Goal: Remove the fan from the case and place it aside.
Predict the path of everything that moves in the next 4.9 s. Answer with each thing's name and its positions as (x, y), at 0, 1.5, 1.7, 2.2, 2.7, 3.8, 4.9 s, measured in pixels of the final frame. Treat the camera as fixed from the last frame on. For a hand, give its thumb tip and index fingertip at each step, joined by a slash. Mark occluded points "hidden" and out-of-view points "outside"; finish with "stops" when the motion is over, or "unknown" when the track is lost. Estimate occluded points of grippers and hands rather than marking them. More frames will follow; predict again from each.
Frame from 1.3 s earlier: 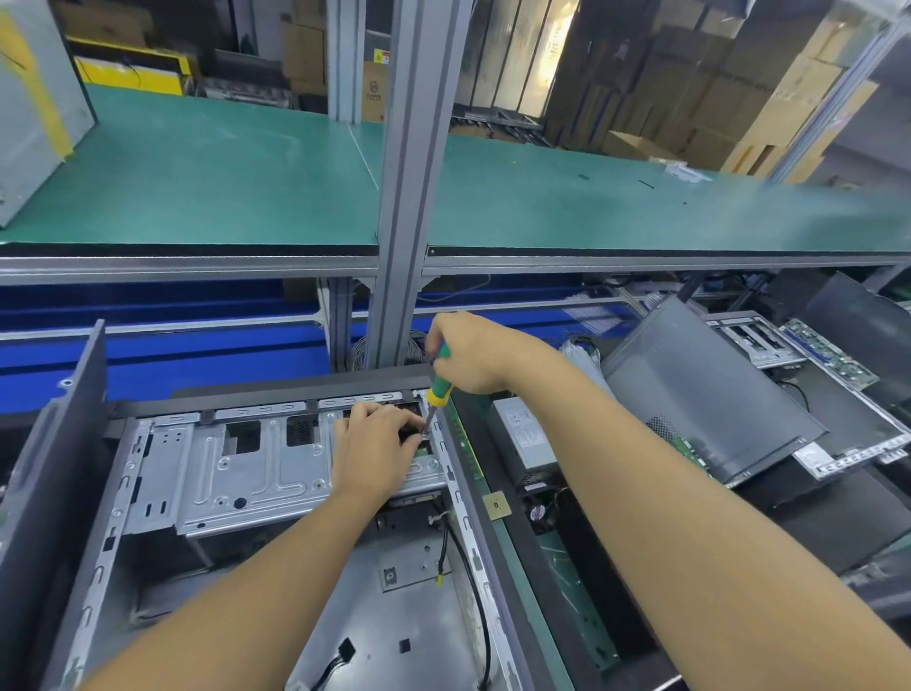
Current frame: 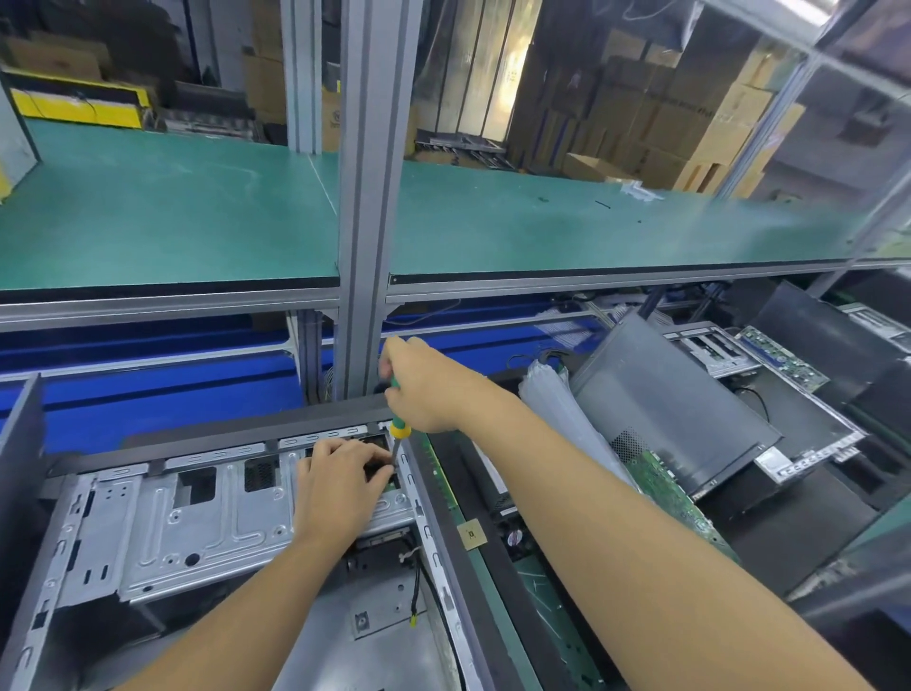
right hand: (394, 387)/(393, 377) (379, 403)/(399, 375) (384, 388)/(407, 379) (371, 388)/(401, 355) (366, 405)/(389, 369) (362, 384)/(398, 365) (366, 376)/(399, 348)

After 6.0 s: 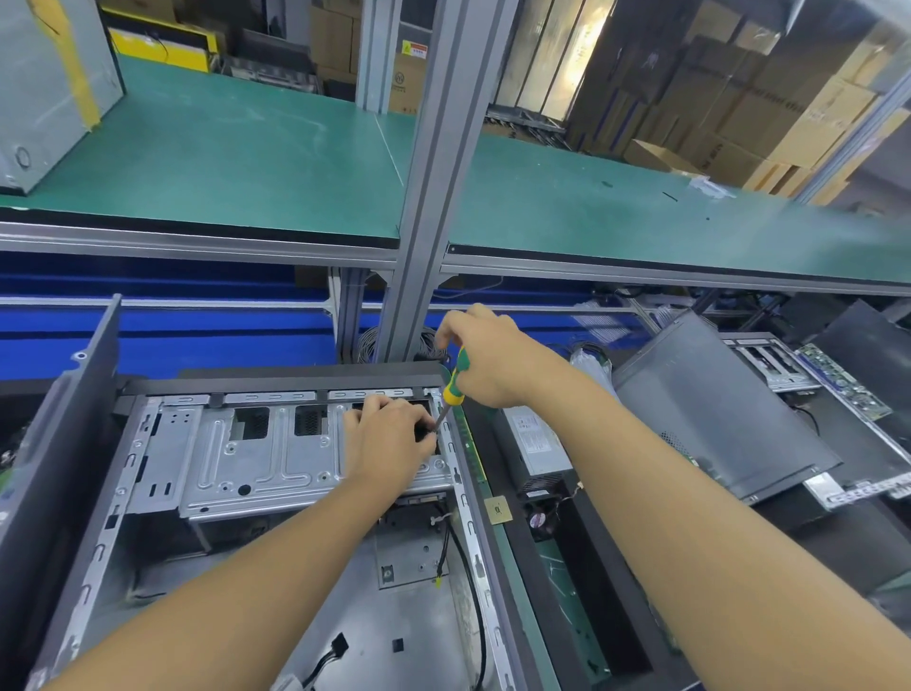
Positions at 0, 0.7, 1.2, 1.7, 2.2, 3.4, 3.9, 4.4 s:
green and yellow screwdriver: (454, 390) (579, 389) (676, 480) (567, 400) (400, 387) (375, 388) (373, 396) (365, 393)
left hand: (434, 427)/(433, 425) (512, 471)/(518, 466) (571, 554)/(574, 563) (410, 429)/(419, 417) (360, 436)/(354, 426) (346, 429)/(354, 427) (345, 434)/(355, 434) (334, 435)/(350, 426)
right hand: (464, 374)/(442, 347) (596, 358)/(603, 348) (683, 451)/(693, 438) (568, 342)/(591, 341) (401, 347)/(415, 346) (348, 352)/(386, 341) (345, 362)/(379, 344) (340, 345)/(365, 339)

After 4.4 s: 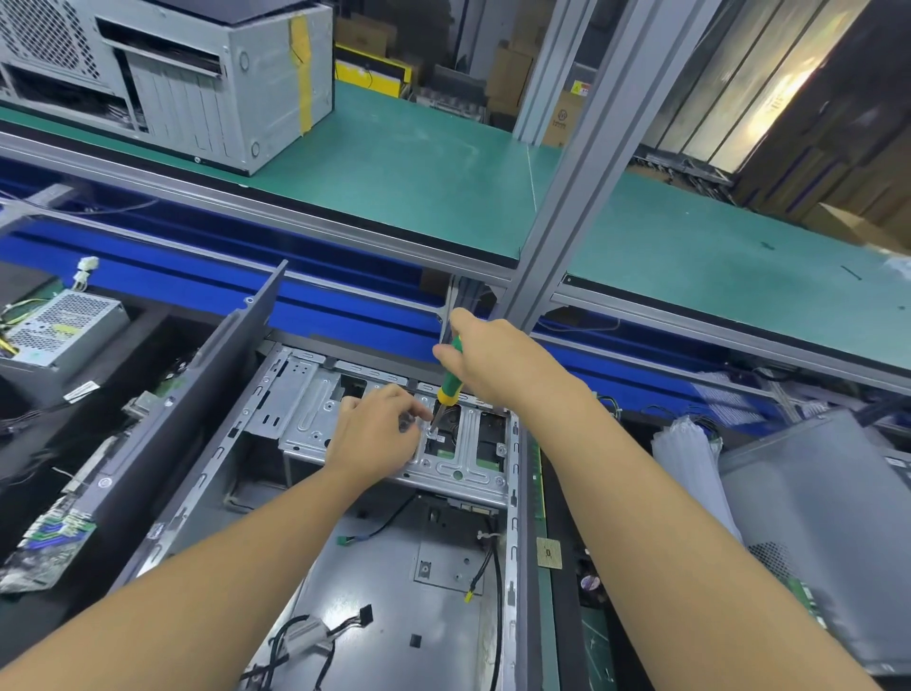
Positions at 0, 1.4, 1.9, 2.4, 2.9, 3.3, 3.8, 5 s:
left hand: (413, 423)/(429, 420) (427, 427)/(430, 427) (435, 426)/(430, 428) (420, 431)/(430, 428) stops
right hand: (439, 341)/(462, 341) (418, 355)/(451, 356) (443, 355)/(466, 347) (471, 374)/(465, 360) (458, 350)/(477, 349) (426, 353)/(457, 337) (439, 372)/(451, 351) (459, 367)/(453, 366)

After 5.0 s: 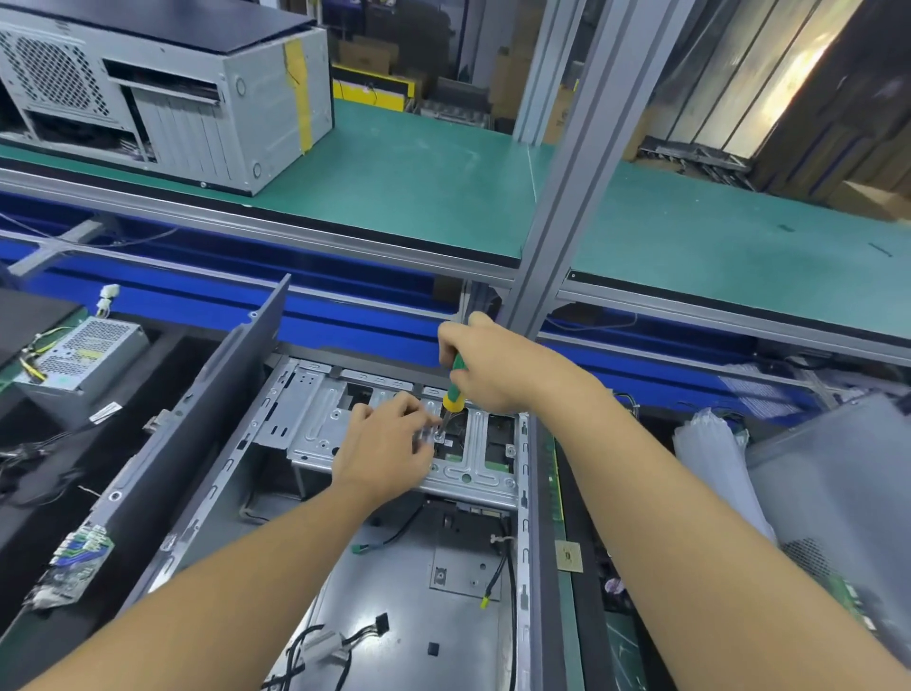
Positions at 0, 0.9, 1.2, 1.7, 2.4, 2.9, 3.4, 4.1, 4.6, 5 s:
right hand: (458, 368)/(451, 367) (424, 355)/(443, 337) (454, 344)/(474, 342) (434, 345)/(461, 333) (441, 336)/(480, 332) (440, 357)/(456, 343) (451, 381)/(416, 361) (416, 353)/(443, 329) (426, 360)/(437, 340) (445, 377)/(422, 348)

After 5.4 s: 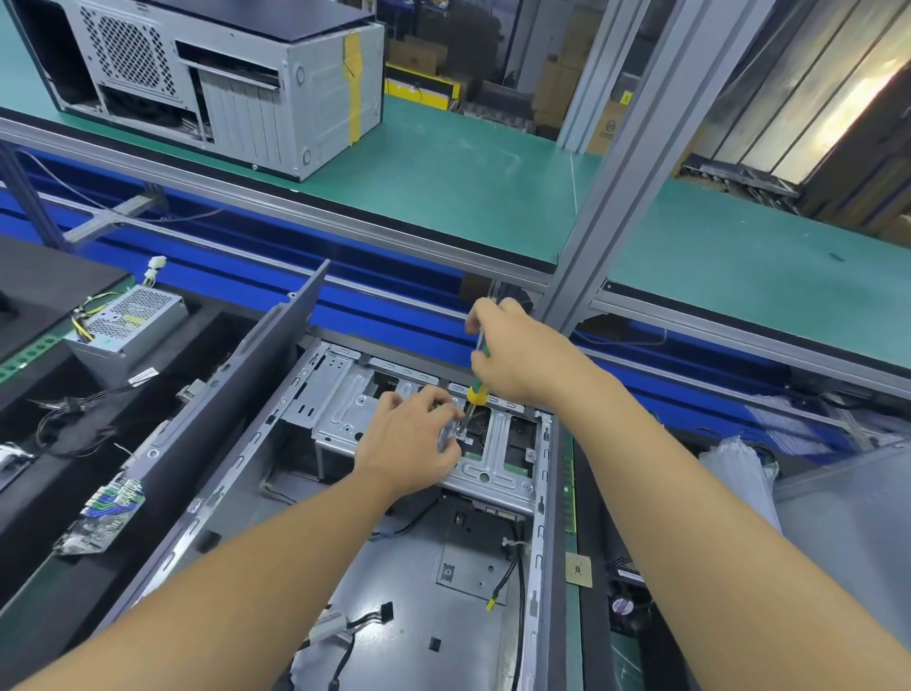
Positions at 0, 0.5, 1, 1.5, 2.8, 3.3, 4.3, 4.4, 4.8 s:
green and yellow screwdriver: (478, 390) (478, 391) (481, 391) (482, 393) (478, 390) (478, 394) (484, 395) (491, 392) (540, 404)
left hand: (453, 438)/(455, 422) (454, 437)/(456, 428) (455, 436)/(455, 428) (454, 436)/(453, 430) (453, 434)/(454, 428) (455, 432)/(453, 427) (465, 426)/(456, 430) (466, 424)/(458, 429) (463, 433)/(470, 431)
right hand: (475, 347)/(471, 327) (473, 343)/(470, 325) (474, 336)/(478, 322) (477, 332)/(488, 314) (475, 365)/(471, 339) (465, 363)/(473, 336) (486, 369)/(478, 341) (494, 366)/(486, 342) (548, 378)/(542, 355)

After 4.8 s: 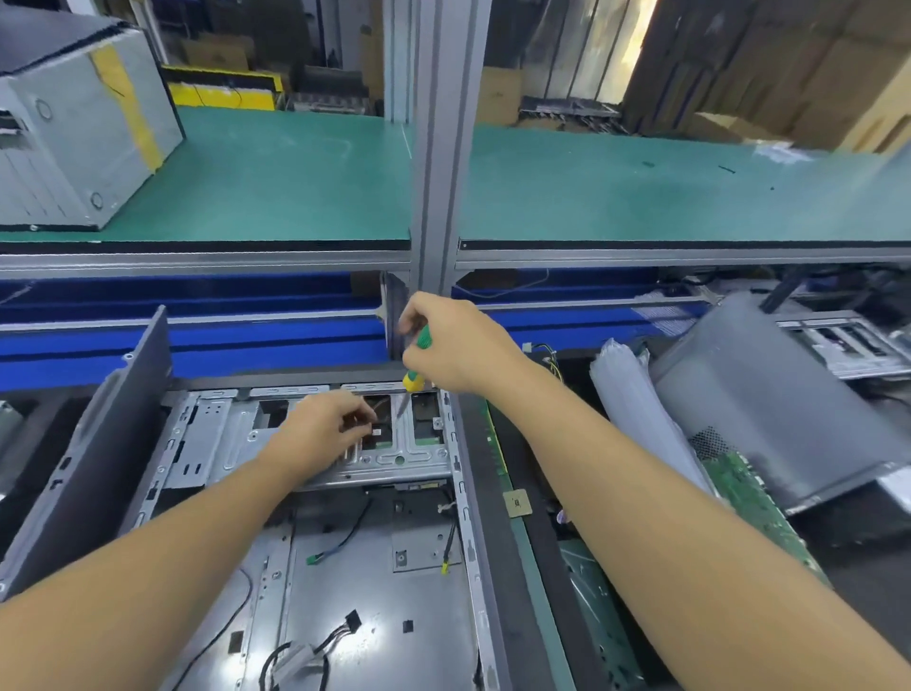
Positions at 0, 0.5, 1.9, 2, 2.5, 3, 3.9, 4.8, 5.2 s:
green and yellow screwdriver: (414, 376) (487, 354) (476, 360) (453, 375) (458, 397) (457, 401) (439, 409) (451, 409) (452, 402)
left hand: (367, 428)/(373, 424) (435, 436)/(449, 428) (423, 428)/(430, 418) (422, 473)/(418, 425) (421, 496)/(427, 427) (421, 495)/(426, 428) (425, 496)/(428, 427) (453, 418)/(465, 404) (455, 414)/(465, 402)
right hand: (413, 350)/(402, 331) (503, 324)/(502, 312) (481, 301)/(494, 306) (453, 316)/(464, 319) (453, 344)/(464, 343) (452, 348)/(463, 348) (418, 379)/(429, 366) (406, 344)/(463, 330) (434, 365)/(465, 360)

